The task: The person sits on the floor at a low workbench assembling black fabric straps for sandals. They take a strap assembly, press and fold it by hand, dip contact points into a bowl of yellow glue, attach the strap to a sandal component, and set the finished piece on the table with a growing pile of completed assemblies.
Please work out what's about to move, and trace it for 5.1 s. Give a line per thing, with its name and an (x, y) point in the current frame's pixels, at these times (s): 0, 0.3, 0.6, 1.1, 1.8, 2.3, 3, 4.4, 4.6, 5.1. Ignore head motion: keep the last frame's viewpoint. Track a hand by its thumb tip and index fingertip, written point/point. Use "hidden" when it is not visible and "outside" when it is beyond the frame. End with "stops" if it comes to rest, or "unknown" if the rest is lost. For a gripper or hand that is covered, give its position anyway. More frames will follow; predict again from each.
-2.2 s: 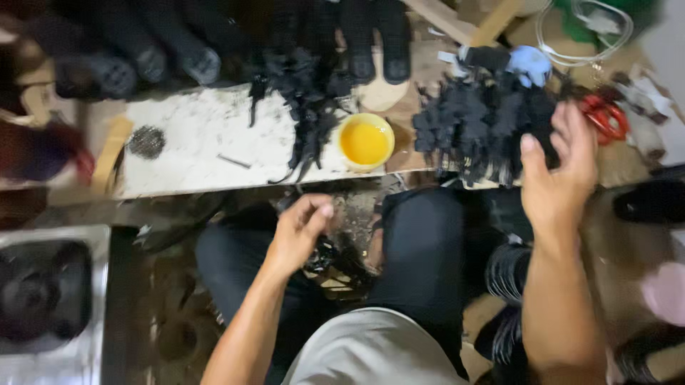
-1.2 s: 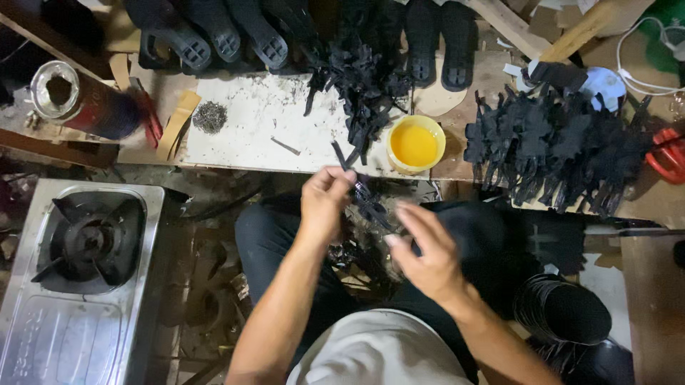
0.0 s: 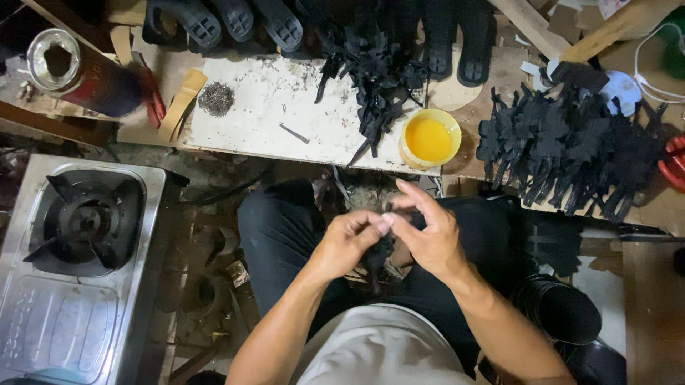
black fabric flower strap: (379, 249) (370, 254) (364, 252) (372, 248) (374, 263) (391, 215) (362, 182) (396, 187) (421, 207) (667, 155)
left hand: (382, 228)/(385, 229) (373, 227)/(377, 221) (365, 222)/(369, 213) (370, 218)/(378, 202) (376, 236)/(385, 210) (383, 234)/(382, 222) (368, 211)/(363, 218) (390, 214)/(388, 220) (410, 239)/(412, 236) (384, 296)/(384, 290)
right hand: (391, 218)/(402, 183) (403, 192)/(409, 168) (414, 169)/(429, 142) (397, 222)/(392, 198) (413, 206)/(399, 190) (393, 219)/(414, 173) (425, 168)/(438, 156) (413, 214)/(422, 183) (422, 219)/(452, 178) (650, 157)/outside

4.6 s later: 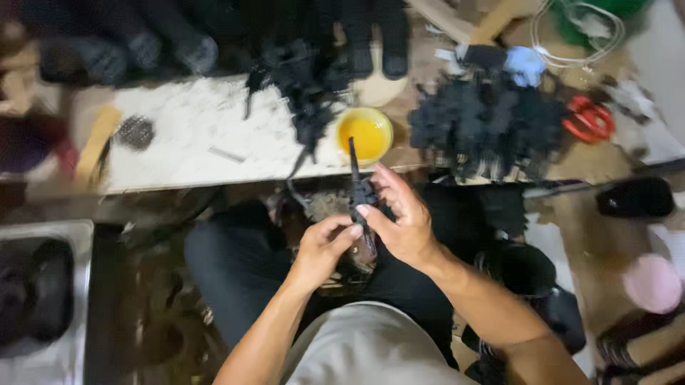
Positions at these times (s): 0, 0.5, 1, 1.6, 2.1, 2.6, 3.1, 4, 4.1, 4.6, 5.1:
black fabric flower strap: (363, 197) (559, 108) hidden hidden hidden hidden hidden hidden hidden hidden hidden
black fabric flower strap: hidden hidden hidden (274, 60) (223, 70) (309, 258) (311, 252) (321, 256) (324, 240) (336, 203) (306, 182)
left hand: (360, 230)/(362, 227) (354, 291)/(354, 285) (344, 228)/(341, 221) (277, 42)/(270, 64) (190, 79)/(197, 74) (299, 231)/(300, 228) (308, 223)/(315, 205) (315, 224)/(317, 196) (314, 213)/(308, 188) (342, 233)/(344, 234) (318, 206)/(317, 210)
right hand: (364, 209)/(383, 164) (546, 112)/(613, 73) (376, 234)/(376, 210) (366, 241)/(364, 218) (365, 237)/(361, 217) (359, 159)/(363, 121) (354, 200)/(349, 181) (346, 202)/(338, 176) (337, 219)/(337, 179) (336, 198)/(345, 149) (362, 157)/(373, 145)

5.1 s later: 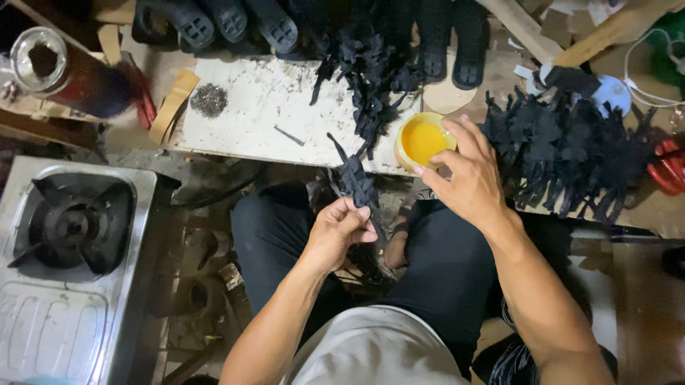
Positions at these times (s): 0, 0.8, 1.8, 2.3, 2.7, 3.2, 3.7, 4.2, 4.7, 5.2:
black fabric flower strap: (358, 184) (358, 173) (374, 216) (390, 200) (398, 190) (459, 236) (466, 253) (435, 229) (274, 204) (335, 223)
left hand: (365, 210)/(363, 214) (365, 198)/(367, 200) (380, 236)/(381, 231) (185, 273)/(159, 259) outside (422, 259)/(423, 232) (432, 263)/(441, 257) (422, 231)/(417, 218) outside outside/(42, 372)
right hand: (422, 171)/(435, 161) (407, 227)/(389, 220) (386, 212)/(398, 171) (399, 199)/(410, 165) (407, 189)/(420, 164) (470, 238)/(490, 216) (480, 257)/(499, 237) (439, 222)/(458, 197) (246, 194)/(227, 153) (310, 190)/(301, 153)

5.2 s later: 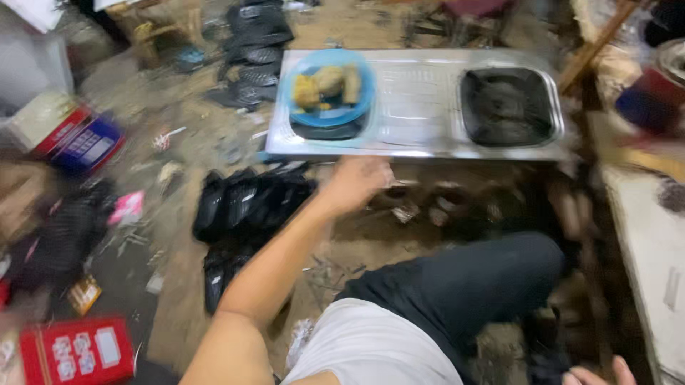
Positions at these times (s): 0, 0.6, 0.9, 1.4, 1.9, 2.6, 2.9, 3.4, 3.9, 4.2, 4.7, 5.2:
left hand: (393, 172)/(393, 154) (457, 300)/(462, 262) (447, 288)/(458, 251) (466, 278)/(468, 238) (565, 382)/(585, 365) outside outside outside outside (572, 378)/(577, 372) outside (614, 359)/(617, 367)
right hand: (571, 357)/(624, 350) outside outside outside outside outside outside outside outside outside outside outside

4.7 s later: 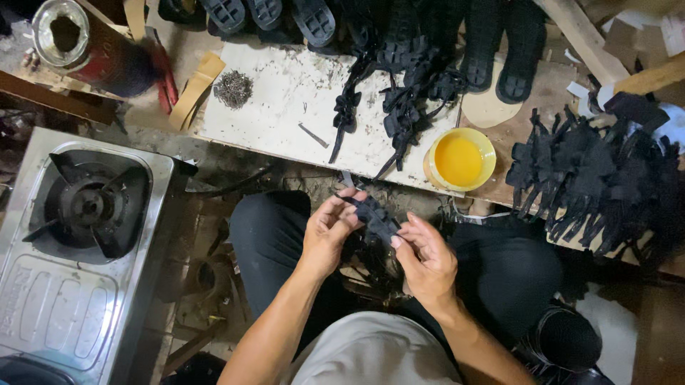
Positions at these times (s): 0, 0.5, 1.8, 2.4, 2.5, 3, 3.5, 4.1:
black fabric flower strap: (375, 217) (357, 214) (377, 276) (373, 278) (379, 265) (387, 261) (380, 208) (381, 198)
left hand: (350, 212)/(353, 194) (324, 188)/(332, 186) (385, 238)/(395, 225) (378, 243)/(391, 223) (374, 232)/(379, 210) (373, 224)/(377, 206) (383, 226)/(385, 222) (383, 221)/(382, 216)
right hand: (397, 244)/(410, 216) (399, 258)/(404, 232) (412, 236)/(395, 223) (423, 229)/(417, 210) (410, 241)/(415, 219) (392, 253)/(409, 197) (399, 238)/(428, 189) (399, 246)/(414, 201)

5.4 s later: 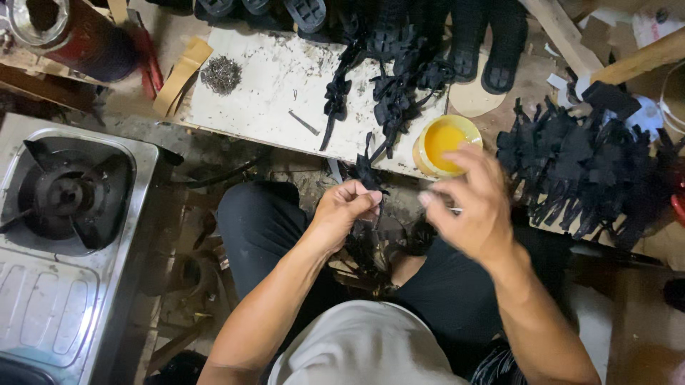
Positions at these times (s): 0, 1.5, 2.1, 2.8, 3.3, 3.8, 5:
black fabric flower strap: (367, 174) (412, 215) (682, 190) hidden hidden hidden hidden
black fabric flower strap: (336, 96) (336, 96) (336, 96) (334, 113) (381, 202) (374, 211) (366, 256)
left hand: (376, 195)/(371, 203) (414, 250)/(413, 249) (402, 229)/(401, 225) (334, 105)/(333, 82) (376, 212)/(381, 177) (349, 174)/(368, 181) (368, 217)/(375, 207)
right hand: (428, 198)/(437, 189) (416, 231)/(438, 191) (669, 201)/outside (517, 240)/(536, 217) (389, 228)/(408, 187) (387, 246)/(398, 208) (435, 179)/(454, 159)

